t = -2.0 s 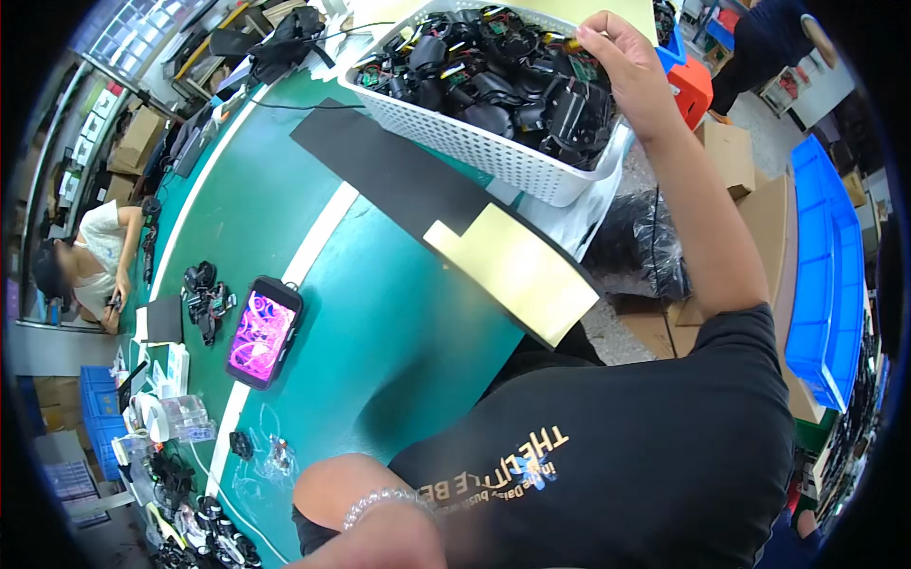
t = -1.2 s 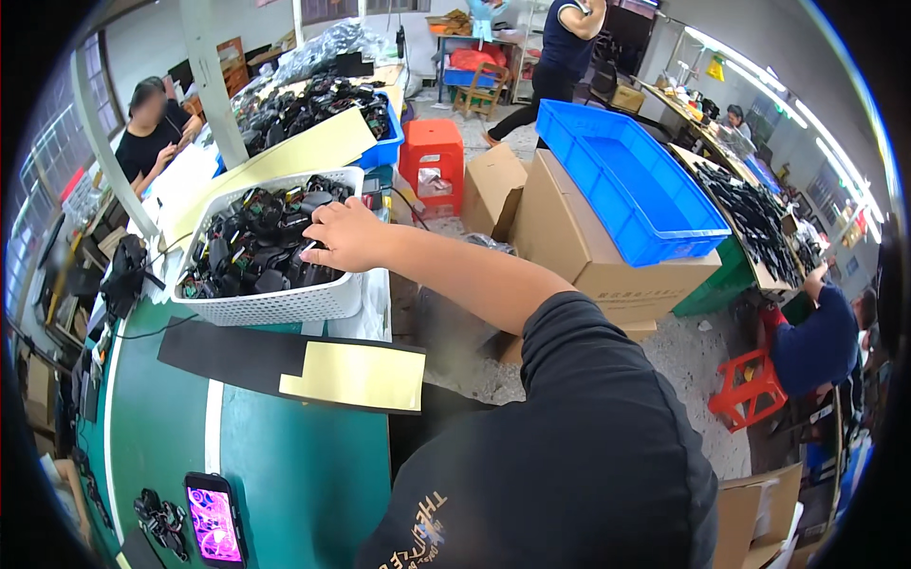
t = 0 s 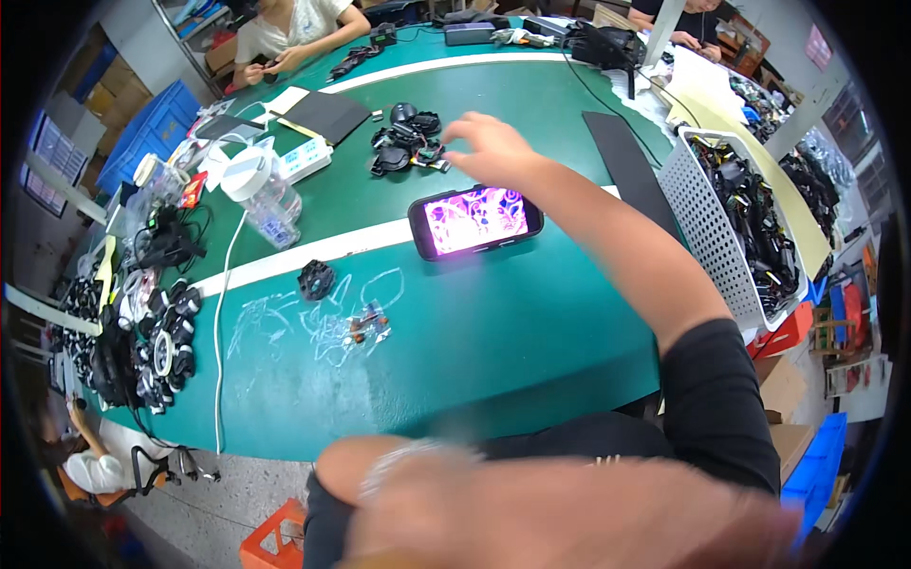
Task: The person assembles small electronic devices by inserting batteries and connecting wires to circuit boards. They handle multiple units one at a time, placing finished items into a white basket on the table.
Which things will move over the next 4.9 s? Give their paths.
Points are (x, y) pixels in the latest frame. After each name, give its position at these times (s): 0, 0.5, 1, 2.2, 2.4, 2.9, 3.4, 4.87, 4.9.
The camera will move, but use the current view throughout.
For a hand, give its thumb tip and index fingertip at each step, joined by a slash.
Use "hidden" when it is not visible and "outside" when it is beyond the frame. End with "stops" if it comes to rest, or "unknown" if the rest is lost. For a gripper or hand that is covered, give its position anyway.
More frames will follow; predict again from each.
black device housing with wired circuit board and battery: (427, 152) (440, 142) (487, 129) (545, 272) (544, 274) (557, 294) (541, 283) (516, 270) (515, 271)
left hand: outside/(699, 539) (195, 491)/(237, 550) (424, 280)/(467, 273) (552, 307)/(550, 281) (532, 299)/(527, 285) (536, 306)/(527, 297) (529, 296)/(517, 290) (523, 293)/(529, 276) (524, 290)/(529, 272)
right hand: (450, 160)/(450, 139) (456, 152)/(437, 146) (485, 125)/(464, 98) (562, 292)/(557, 289) (562, 293)/(554, 285) (551, 289)/(546, 277) (543, 272)/(550, 272) (519, 268)/(534, 262) (519, 269)/(534, 266)

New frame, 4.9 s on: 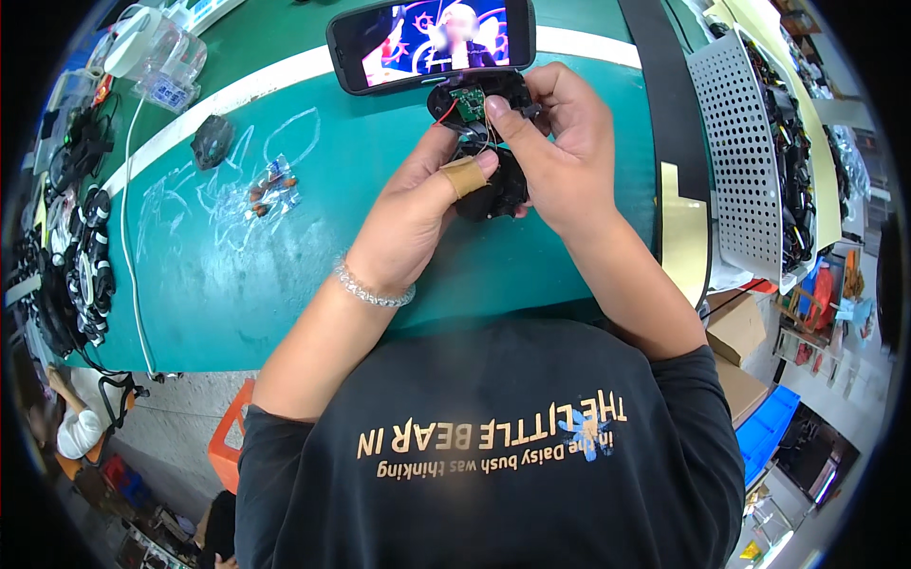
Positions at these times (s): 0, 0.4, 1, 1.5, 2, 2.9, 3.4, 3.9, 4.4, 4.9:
black device housing with wired circuit board and battery: (481, 112) (472, 135) (472, 140) (467, 143) (461, 143) (457, 142) (450, 138) (446, 136) (451, 144) (452, 142)
left hand: (492, 143)/(503, 117) (473, 149)/(469, 126) (461, 138)/(466, 121) (462, 150)/(446, 117) (456, 142)/(451, 121) (455, 143)/(446, 120) (448, 143)/(435, 113) (445, 138)/(434, 112) (452, 145)/(434, 120) (455, 144)/(439, 117)
right hand: (487, 111)/(512, 109) (472, 153)/(486, 132) (515, 162)/(524, 149) (502, 164)/(514, 139) (522, 150)/(516, 131) (521, 137)/(512, 151) (501, 169)/(504, 152) (505, 163)/(508, 152) (489, 145)/(494, 135) (496, 140)/(499, 132)

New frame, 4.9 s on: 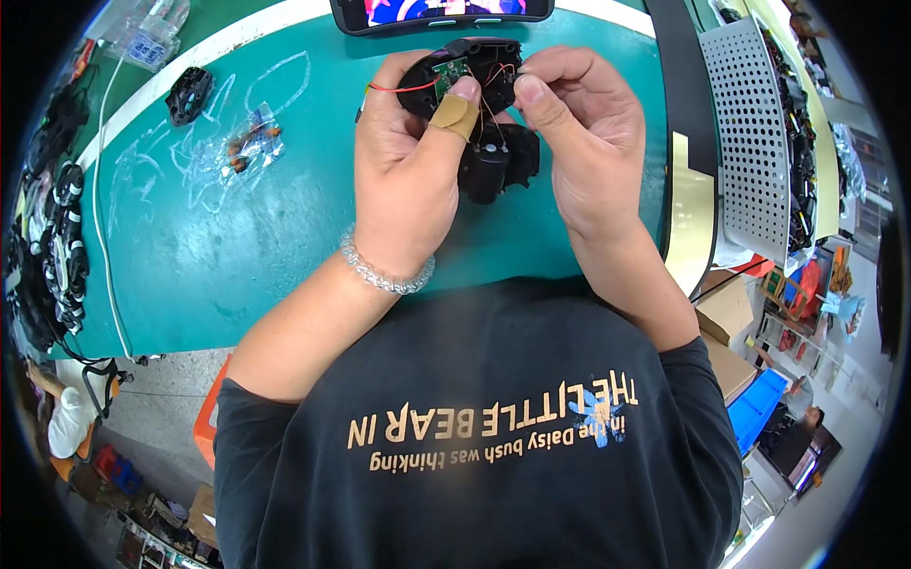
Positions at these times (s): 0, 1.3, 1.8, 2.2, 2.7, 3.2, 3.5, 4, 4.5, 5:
black device housing with wired circuit board and battery: (468, 81) (497, 114) (499, 114) (488, 108) (462, 116) (436, 105) (438, 69) (504, 144) (510, 142) (482, 113)
left hand: (474, 82)/(453, 55) (509, 129)/(502, 93) (507, 127)/(504, 89) (489, 125)/(475, 78) (472, 142)/(436, 69) (446, 120)/(408, 66) (440, 91)/(410, 43) (512, 158)/(499, 104) (530, 165)/(513, 113) (497, 135)/(474, 80)
right hand: (521, 81)/(522, 74) (539, 124)/(550, 109) (538, 138)/(557, 106) (531, 149)/(539, 99) (493, 109)/(519, 75) (462, 92)/(498, 66) (505, 77)/(524, 48) (548, 193)/(549, 175) (534, 199)/(562, 184) (507, 123)/(544, 139)

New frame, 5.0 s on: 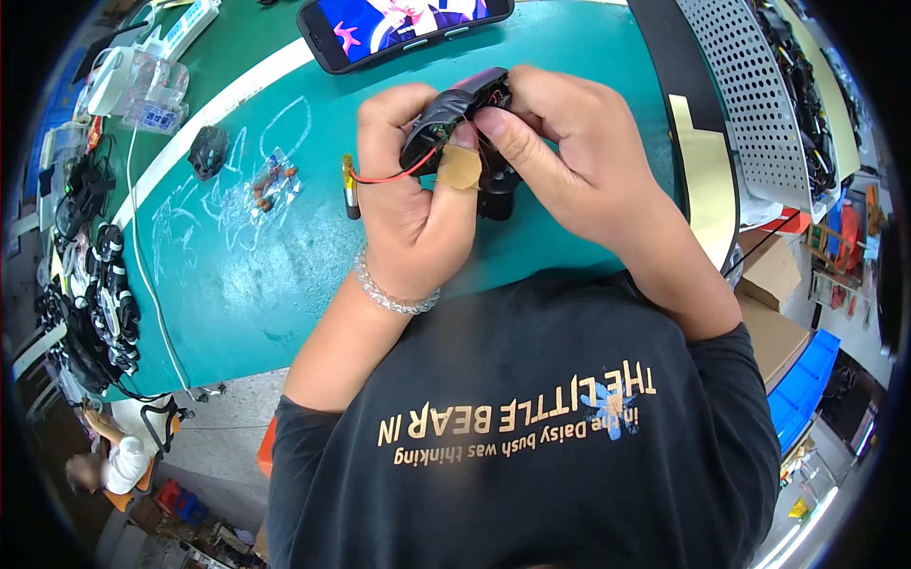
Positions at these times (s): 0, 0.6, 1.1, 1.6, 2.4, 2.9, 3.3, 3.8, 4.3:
black device housing with wired circuit board and battery: (455, 121) (463, 121) (513, 138) (546, 128) (575, 210) (557, 196) (558, 202) (559, 209) (562, 173)
left hand: (473, 137)/(438, 93) (474, 136)/(438, 102) (522, 158)/(513, 119) (528, 153)/(525, 125) (541, 224)/(572, 193) (539, 231)/(543, 220) (538, 244)/(553, 230) (542, 238)/(558, 213) (558, 185)/(590, 138)
right hand: (479, 125)/(523, 131) (482, 126)/(530, 134) (543, 128)/(514, 110) (570, 114)/(547, 92) (475, 198)/(469, 186) (480, 273)/(445, 213) (471, 275)/(440, 214) (488, 163)/(460, 168) (573, 41)/(560, 44)

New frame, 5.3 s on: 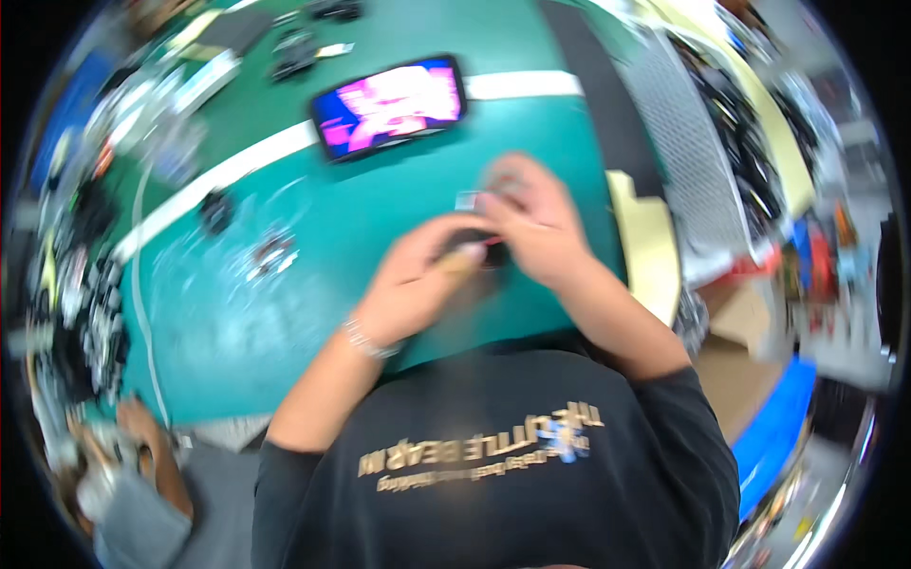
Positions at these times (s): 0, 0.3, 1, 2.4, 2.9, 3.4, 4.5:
black device housing with wired circuit board and battery: (474, 252) (469, 270) (491, 256) (493, 217) (490, 267) (487, 269) (518, 309)
small black foam tape strip: hidden hidden hidden hidden (500, 208) (477, 228) (533, 258)
left hand: (482, 249)/(497, 234) (470, 255)/(489, 240) (501, 251)/(517, 240) (496, 229)/(498, 205) (479, 273)/(500, 241) (479, 274)/(500, 243) (492, 311)/(518, 293)
right hand: (478, 199)/(484, 190) (562, 224)/(562, 196) (653, 180)/(652, 180) (545, 133)/(536, 119) (512, 209)/(518, 191) (479, 225)/(499, 217) (498, 280)/(505, 255)

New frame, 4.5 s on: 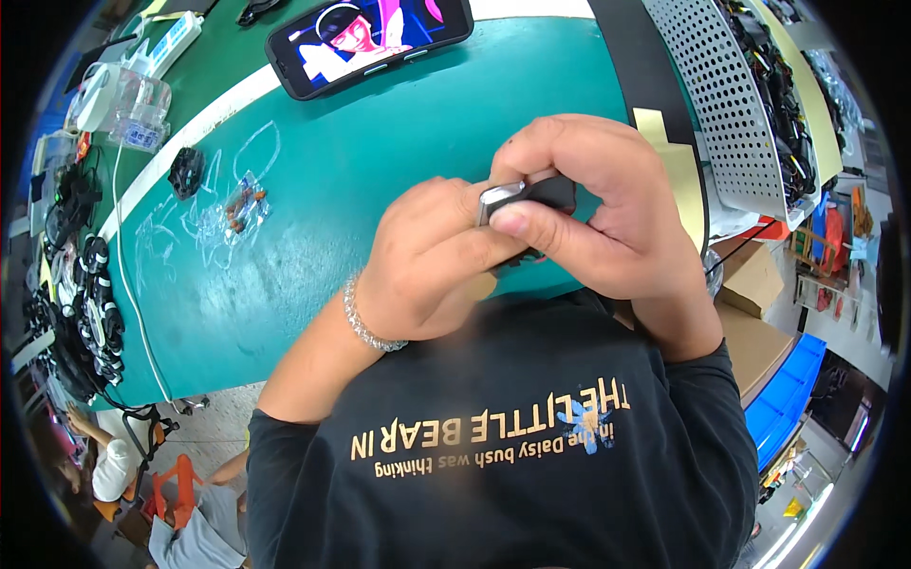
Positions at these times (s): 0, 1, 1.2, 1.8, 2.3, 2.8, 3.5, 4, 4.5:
black device housing with wired circuit board and battery: (527, 256) (481, 469) (476, 478) (418, 457) (415, 435) (399, 377) (316, 427) (342, 411) (392, 384)
small black foam tape strip: (547, 193) (534, 401) (535, 413) (500, 448) (462, 363) (427, 278) (402, 400) (441, 424) (488, 392)
left hand: (496, 258)/(527, 237) (455, 433)/(495, 449) (443, 437)/(485, 458) (374, 430)/(441, 478) (380, 411)/(432, 440) (386, 346)/(399, 363) (313, 386)/(338, 438) (343, 398)/(355, 438) (375, 400)/(422, 418)
right hand: (501, 222)/(511, 190) (563, 443)/(484, 372) (562, 464)/(468, 401) (526, 465)/(462, 408) (480, 392)/(498, 323) (456, 288)/(519, 270) (457, 371)/(463, 370) (471, 373)/(474, 364) (534, 403)/(470, 356)

